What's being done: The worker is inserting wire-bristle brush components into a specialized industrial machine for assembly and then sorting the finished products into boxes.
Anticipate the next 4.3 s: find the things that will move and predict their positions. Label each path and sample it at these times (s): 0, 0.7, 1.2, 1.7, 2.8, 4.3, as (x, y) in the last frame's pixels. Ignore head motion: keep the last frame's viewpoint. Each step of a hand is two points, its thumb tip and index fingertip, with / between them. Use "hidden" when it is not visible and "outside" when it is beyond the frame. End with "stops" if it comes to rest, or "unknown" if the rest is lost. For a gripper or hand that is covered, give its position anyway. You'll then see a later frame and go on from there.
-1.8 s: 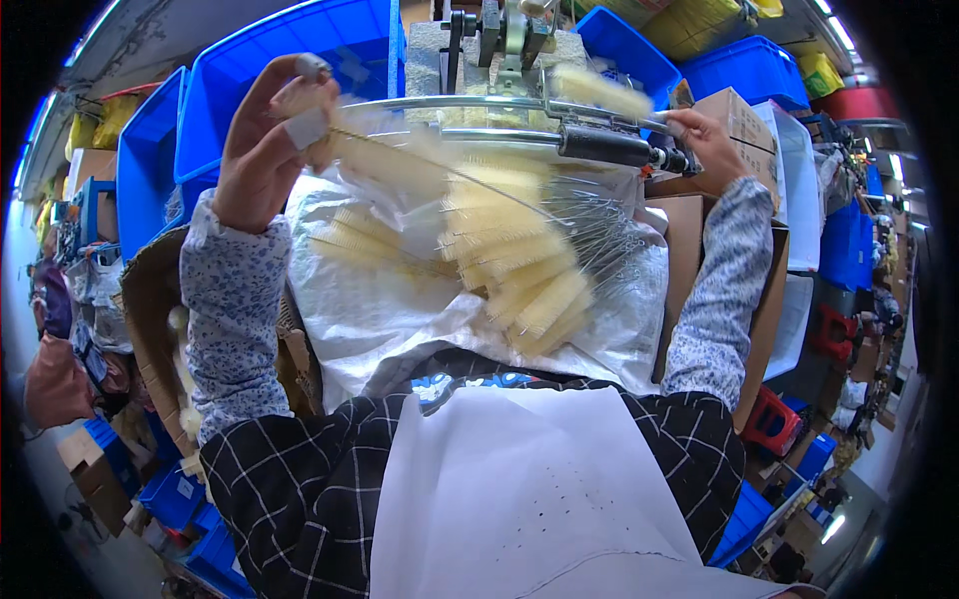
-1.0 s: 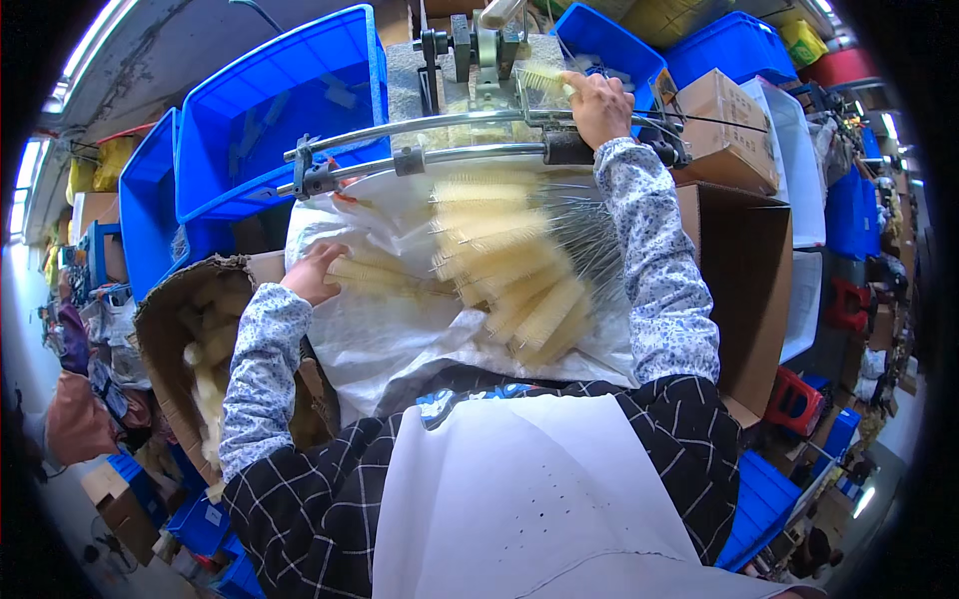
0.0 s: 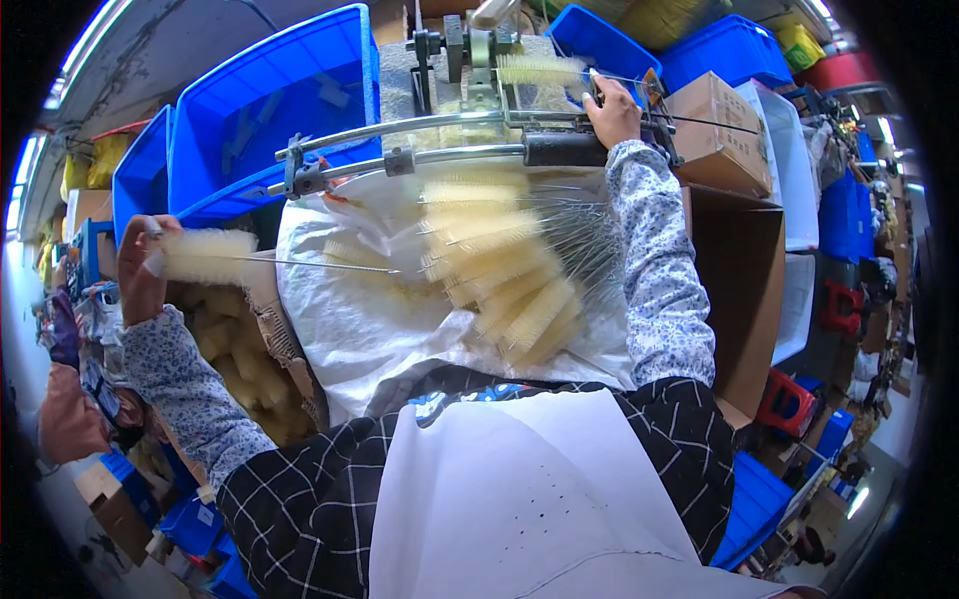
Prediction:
yellow bottle brush: (542, 70) (468, 68) (557, 71) hidden hidden hidden
yellow bottle brush: (217, 258) (246, 221) (281, 195) (508, 178) (559, 87) (540, 81)
yellow bottle brush: (360, 255) (360, 255) (360, 255) (360, 255) (360, 255) (339, 263)
sliding machine carriage with black grip: (568, 148) (482, 147) (576, 150) stops
left hand: (164, 247)/(164, 227) (179, 216)/(186, 178) (194, 210)/(210, 158) (423, 187)/(431, 129) (549, 215)/(563, 185) (311, 270)/(315, 239)
right hand: (586, 97)/(596, 75) (512, 91)/(521, 70) (615, 79)/(616, 70) (635, 180)/(597, 158) (582, 102)/(578, 82) (572, 94)/(557, 75)

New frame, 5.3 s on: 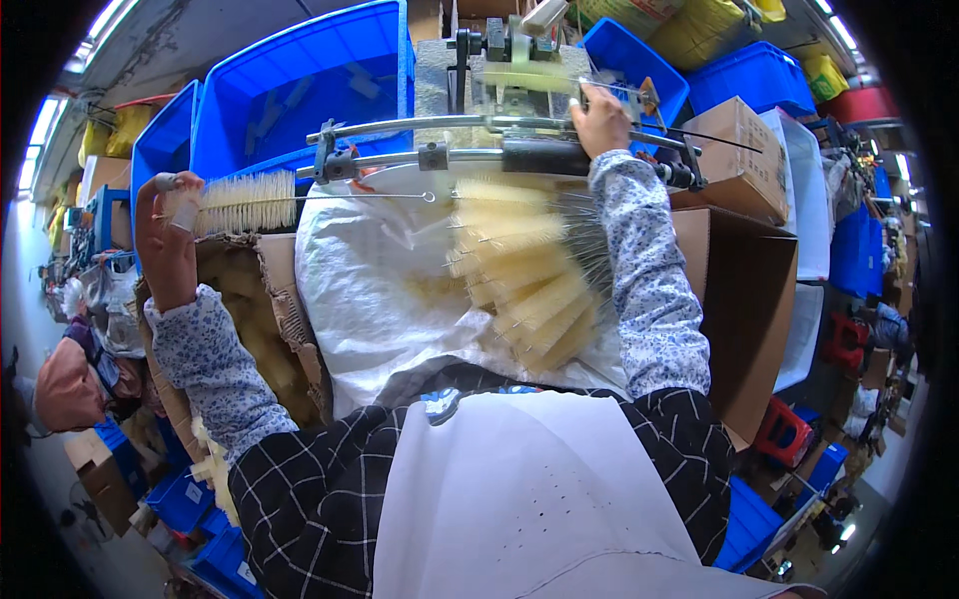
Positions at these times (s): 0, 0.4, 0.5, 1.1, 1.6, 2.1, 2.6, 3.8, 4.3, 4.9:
yellow bottle brush: (530, 79) (498, 74) (515, 77) (589, 85) hidden hidden hidden hidden hidden hidden
yellow bottle brush: (252, 202) (275, 170) (270, 175) (350, 162) (520, 198) (575, 93) (571, 95) (571, 95) (572, 87) (571, 79)
sliding machine carriage with black grip: (547, 156) (510, 152) (531, 155) (603, 162) stops
left hand: (185, 212)/(170, 174) (196, 182)/(182, 141) (193, 185)/(179, 144) (270, 150)/(266, 98) (514, 217)/(517, 154) (356, 276)/(351, 251) stops
right hand: (572, 103)/(580, 84) (540, 99)/(548, 80) (562, 102)/(571, 83) (657, 102)/(653, 93) (553, 223)/(526, 196) (605, 112)/(593, 92) (601, 111)/(593, 93) (592, 110)/(588, 96) (603, 99)/(587, 80) (606, 97)/(599, 72)

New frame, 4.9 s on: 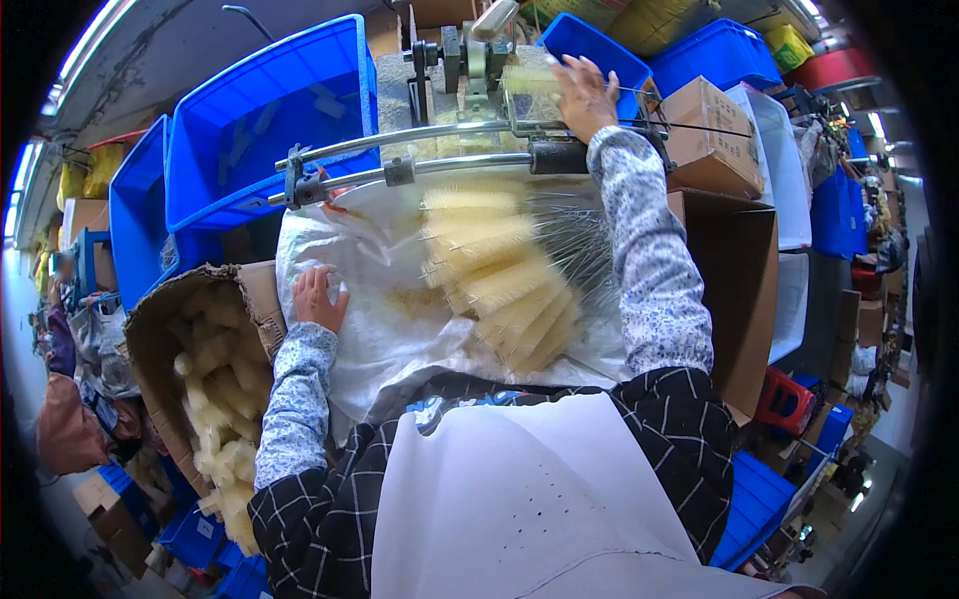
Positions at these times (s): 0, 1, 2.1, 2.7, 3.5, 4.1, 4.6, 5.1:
yellow bottle brush: (530, 78) (446, 82) (534, 86) (545, 78) hidden hidden hidden hidden
bunch of yellow bottle brushes: (509, 273) (509, 273) (509, 273) (509, 273) (509, 273) (486, 273) (500, 315) (647, 342)
sliding machine carriage with black grip: (568, 156) (463, 160) (579, 156) stops
left hand: (341, 294)/(330, 272) (342, 293)/(332, 270) (309, 298)/(319, 260) (306, 324)/(315, 288) (556, 251)/(571, 194) (534, 235)/(513, 194) (563, 302)/(551, 250) (694, 328)/(715, 270)
right hand: (567, 92)/(558, 67) (494, 102)/(500, 78) (596, 104)/(587, 97) (602, 84)/(592, 78) (561, 225)/(560, 210) (577, 266)/(551, 267) (588, 288)/(573, 261) (732, 320)/(726, 289)

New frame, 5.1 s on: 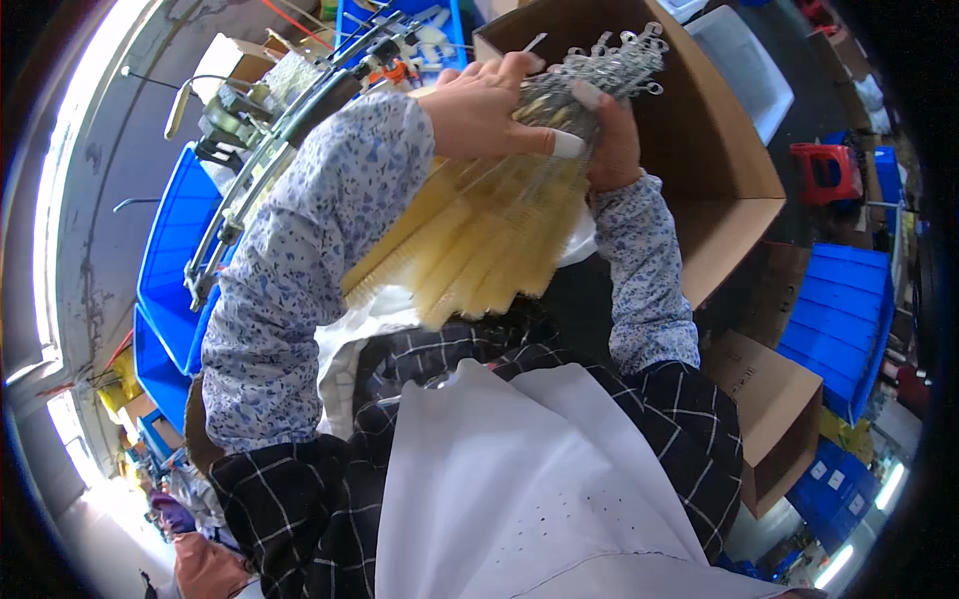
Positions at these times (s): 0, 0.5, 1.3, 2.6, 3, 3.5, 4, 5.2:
bunch of yellow bottle brushes: (502, 202) (688, 129) (650, 165) (586, 118) (578, 141) (579, 119) (578, 123) hidden
yellow bottle brush: hidden (485, 87) (595, 72) hidden hidden hidden hidden hidden
left hand: (547, 144)/(527, 66) (498, 145)/(512, 94) (608, 84)/(633, 71) (524, 129)/(527, 124) (505, 130)/(511, 124) (499, 122)/(507, 115) (513, 131)/(523, 122) (460, 170)/(457, 141)
right hand: (598, 97)/(572, 72) (776, 147)/(762, 130) (670, 137)/(675, 116) (514, 126)/(506, 116) (526, 142)/(516, 136) (560, 118)/(540, 108) (540, 184)/(549, 173) (547, 81)/(542, 78)

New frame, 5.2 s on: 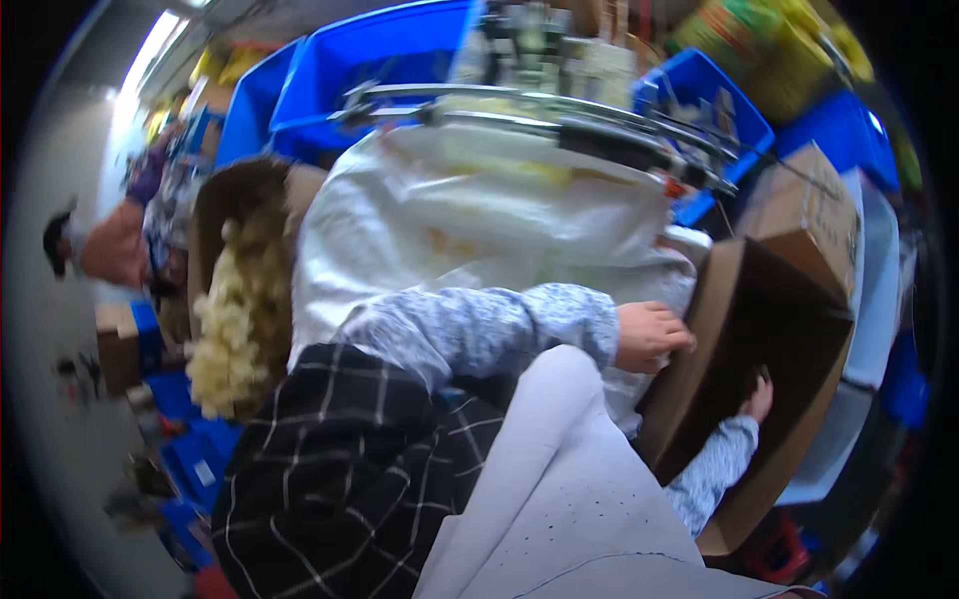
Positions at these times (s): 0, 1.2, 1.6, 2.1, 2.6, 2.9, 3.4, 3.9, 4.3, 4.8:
bunch of yellow bottle brushes: (232, 337) (234, 353) (255, 365) (254, 361) (267, 373) (270, 376) (268, 381) (263, 378) stops
yellow bottle brush: hidden hidden hidden hidden (218, 397) (218, 397) (198, 406) (177, 416) (196, 357) (206, 359)
left hand: (649, 364)/(685, 348) (244, 351)/(242, 348) (252, 357)/(248, 355) (232, 340)/(217, 345) (273, 386)/(262, 384) (275, 389)/(263, 384) (242, 386)/(240, 368) (180, 437)/(179, 425) (211, 360)/(213, 360) (217, 374)/(216, 367)
right hand: (760, 376)/(760, 368) (225, 292)/(218, 272) (278, 354)/(262, 340) (298, 364)/(280, 352) (267, 331)/(257, 319) (270, 344)/(267, 315) (297, 363)/(282, 335) unknown

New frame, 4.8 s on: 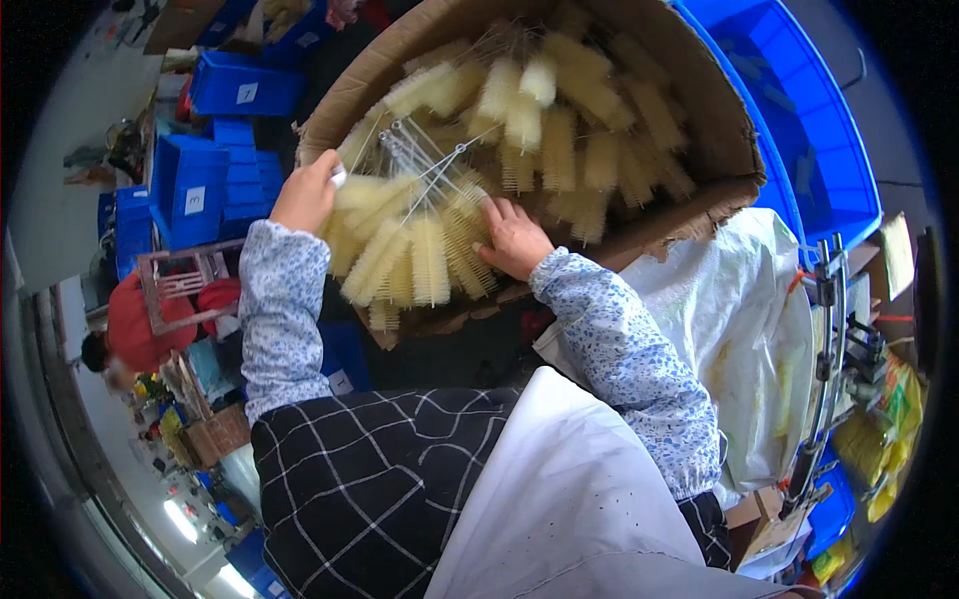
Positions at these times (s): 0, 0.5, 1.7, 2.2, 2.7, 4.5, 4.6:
bunch of yellow bottle brushes: (412, 225) (399, 218) (404, 219) (400, 220) (405, 225) (424, 260) (424, 263)
yellow bottle brush: (342, 168) (230, 139) hidden hidden hidden hidden hidden
left hand: (333, 180)/(338, 168) (167, 175)/(166, 158) (104, 246)/(125, 218) (242, 175)/(252, 169) (374, 167)/(324, 181) (406, 210)/(420, 191) (406, 214)/(422, 193)
right hand: (482, 250)/(487, 198) (482, 246)/(488, 197) (494, 243)/(502, 194) (493, 241)/(501, 192) (477, 236)/(493, 193) (428, 241)/(463, 191) (428, 242)/(464, 195)

